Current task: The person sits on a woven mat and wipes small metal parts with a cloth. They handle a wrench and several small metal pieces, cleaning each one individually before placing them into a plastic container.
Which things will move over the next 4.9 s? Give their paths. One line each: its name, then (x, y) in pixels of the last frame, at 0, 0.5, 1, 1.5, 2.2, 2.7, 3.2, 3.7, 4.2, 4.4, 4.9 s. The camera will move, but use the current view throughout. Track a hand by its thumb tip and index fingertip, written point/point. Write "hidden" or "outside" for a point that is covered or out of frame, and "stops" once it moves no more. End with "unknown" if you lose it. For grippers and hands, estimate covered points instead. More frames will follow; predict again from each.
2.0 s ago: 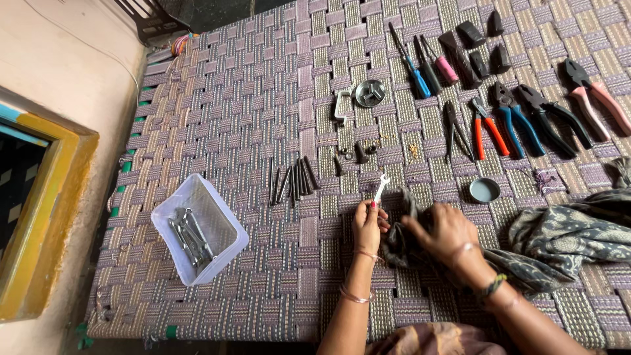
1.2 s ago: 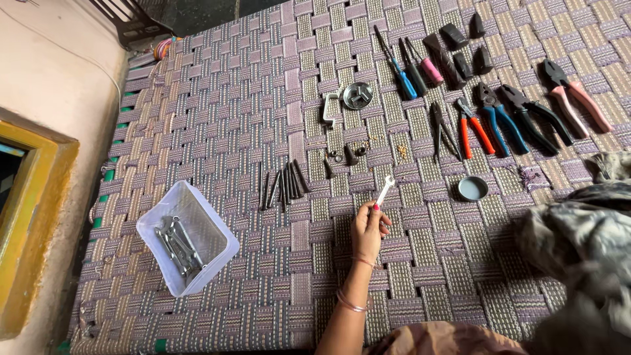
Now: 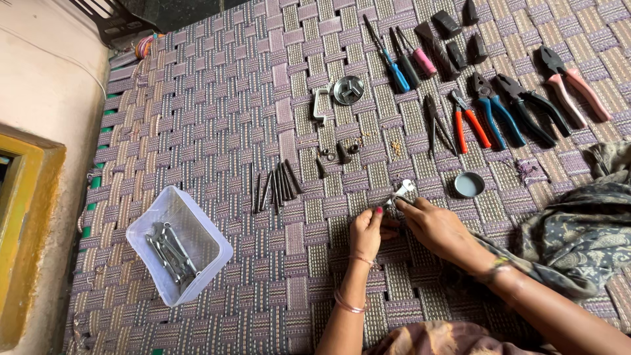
left hand: (379, 207)/(390, 214) (380, 207)/(383, 214) (379, 206)/(382, 219) (383, 208)/(390, 216) (385, 208)/(391, 216) (382, 208)/(383, 214) (384, 211)/(389, 216) (384, 210)/(383, 208) (386, 210)/(385, 205) (385, 211)/(386, 205) (382, 209)/(379, 206)
right hand: (407, 217)/(399, 199) (405, 217)/(408, 212) (395, 222)/(398, 213) (412, 208)/(413, 203) (414, 208)/(418, 206) (400, 217)/(408, 216) (406, 215)/(410, 212) (405, 219)/(400, 208) (408, 212)/(404, 198) (410, 209)/(408, 196) (398, 222)/(400, 213)

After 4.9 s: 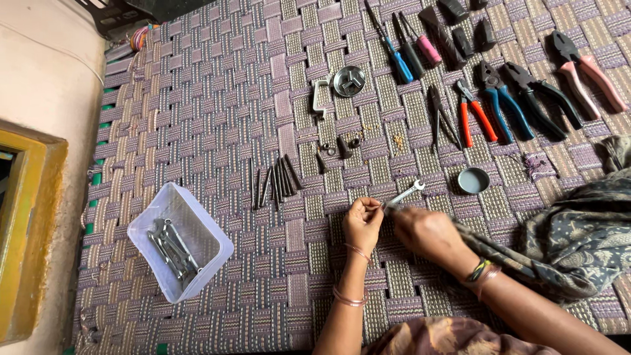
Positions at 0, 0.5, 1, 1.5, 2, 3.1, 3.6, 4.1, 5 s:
dark patterned cloth: (570, 237) (569, 238) (570, 236) (569, 236) (576, 238) (585, 232) (583, 231) (586, 232) (579, 231)
right hand: (398, 221)/(401, 212) (408, 205)/(409, 198) (400, 214)/(400, 203) (408, 200)/(407, 191) (401, 213)/(402, 207) (403, 210)/(409, 207) (407, 205)/(417, 207) (398, 218)/(407, 217) (399, 218)/(404, 211)

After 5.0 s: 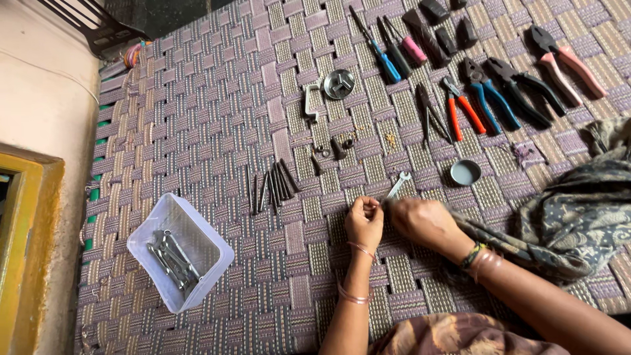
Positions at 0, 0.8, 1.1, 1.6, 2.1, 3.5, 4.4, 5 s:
small silver wrench: (393, 189) (387, 193) (365, 185) (338, 193) (403, 194) (392, 193) (358, 205) (365, 200)
dark patterned cloth: (567, 215) (567, 219) (563, 219) (540, 230) (539, 232) (534, 231) (531, 231) (528, 232)
left hand: (380, 207)/(377, 205) (383, 205)/(385, 211) (364, 200)/(375, 204) (337, 209)/(348, 209) (399, 207)/(400, 209) (392, 212)/(394, 212) (333, 199)/(349, 191) (364, 197)/(374, 182)
right hand: (394, 214)/(399, 207) (419, 186)/(411, 174) (412, 203)/(398, 190) (382, 227)/(369, 217) (399, 186)/(392, 189) (404, 185)/(397, 187) (386, 210)/(382, 222) (377, 210)/(367, 215)

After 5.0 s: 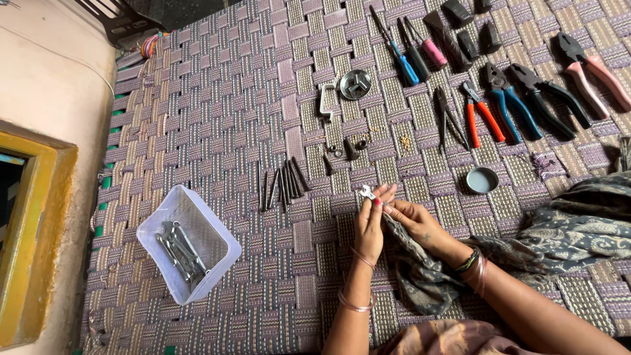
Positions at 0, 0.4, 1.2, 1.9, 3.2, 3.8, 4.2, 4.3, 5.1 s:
small silver wrench: (377, 201) (377, 199) (367, 202) (371, 205) (408, 201) (381, 205) (393, 205) (395, 203) (393, 190)
left hand: (376, 199)/(387, 184) (360, 201)/(390, 186) (363, 199)/(380, 198) (365, 199)/(382, 194) (407, 212)/(415, 219) (359, 199)/(374, 202) (371, 203)/(391, 199) (382, 205)/(392, 198) (376, 202)/(389, 213)
right hand: (388, 212)/(378, 216) (393, 206)/(386, 214) (384, 216)/(376, 217) (382, 223)/(375, 224) (420, 187)/(410, 188) (404, 196)/(401, 199) (413, 188)/(408, 193) (414, 185)/(410, 191) (444, 175)/(431, 172)

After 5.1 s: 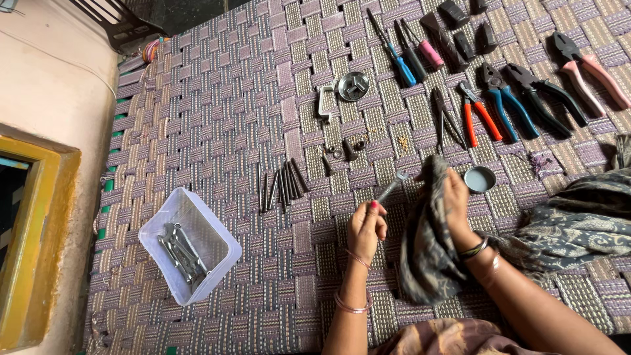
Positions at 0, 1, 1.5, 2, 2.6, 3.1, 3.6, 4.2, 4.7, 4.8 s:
small silver wrench: (388, 190) (393, 207) (399, 199) (398, 199) (398, 194) (395, 193) (400, 193) (398, 195) (399, 193) (403, 187)
left hand: (372, 203)/(385, 213) (377, 208)/(385, 229) (379, 208)/(389, 224) (379, 209)/(384, 230) (377, 206)/(381, 227) (377, 208)/(387, 221) (384, 207)/(391, 228) (383, 207)/(390, 226) (387, 208)/(397, 220) (390, 209)/(393, 223)
right hand: (439, 175)/(426, 172) (404, 198)/(402, 208) (399, 206)/(395, 214) (400, 207)/(393, 211) (394, 206)/(389, 204) (394, 204)/(389, 202) (409, 187)/(405, 192) (398, 203)/(393, 202) (397, 203)/(394, 203) (405, 195)/(399, 195)

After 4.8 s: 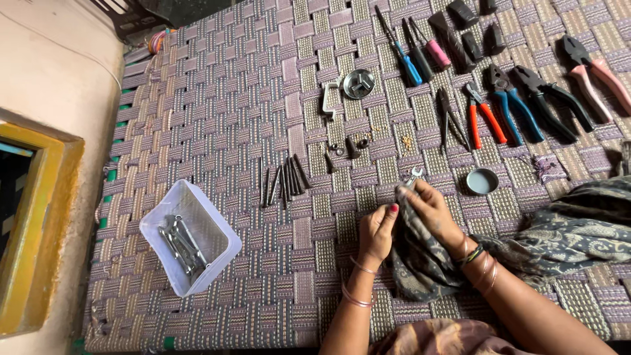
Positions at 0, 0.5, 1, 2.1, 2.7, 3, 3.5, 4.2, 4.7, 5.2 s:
small silver wrench: (407, 185) (401, 183) (402, 179) (410, 177) (423, 174) (409, 179) (369, 217) (366, 217) (361, 220) hidden
left hand: (393, 206)/(395, 221) (392, 206)/(397, 221) (398, 206)/(403, 226) (423, 217)/(399, 211) (420, 227)/(421, 224) (390, 207)/(391, 207) (349, 196)/(379, 183) (342, 193)/(369, 185) (336, 194)/(363, 185) (366, 196)/(397, 198)
right hand: (408, 193)/(402, 193) (405, 195)/(398, 191) (408, 193)/(395, 192) (418, 184)/(408, 186) (423, 179)/(416, 175) (416, 188)/(408, 190) (380, 223)/(372, 228) (382, 223)/(380, 234) (377, 229)/(376, 239) (380, 222)/(371, 218)

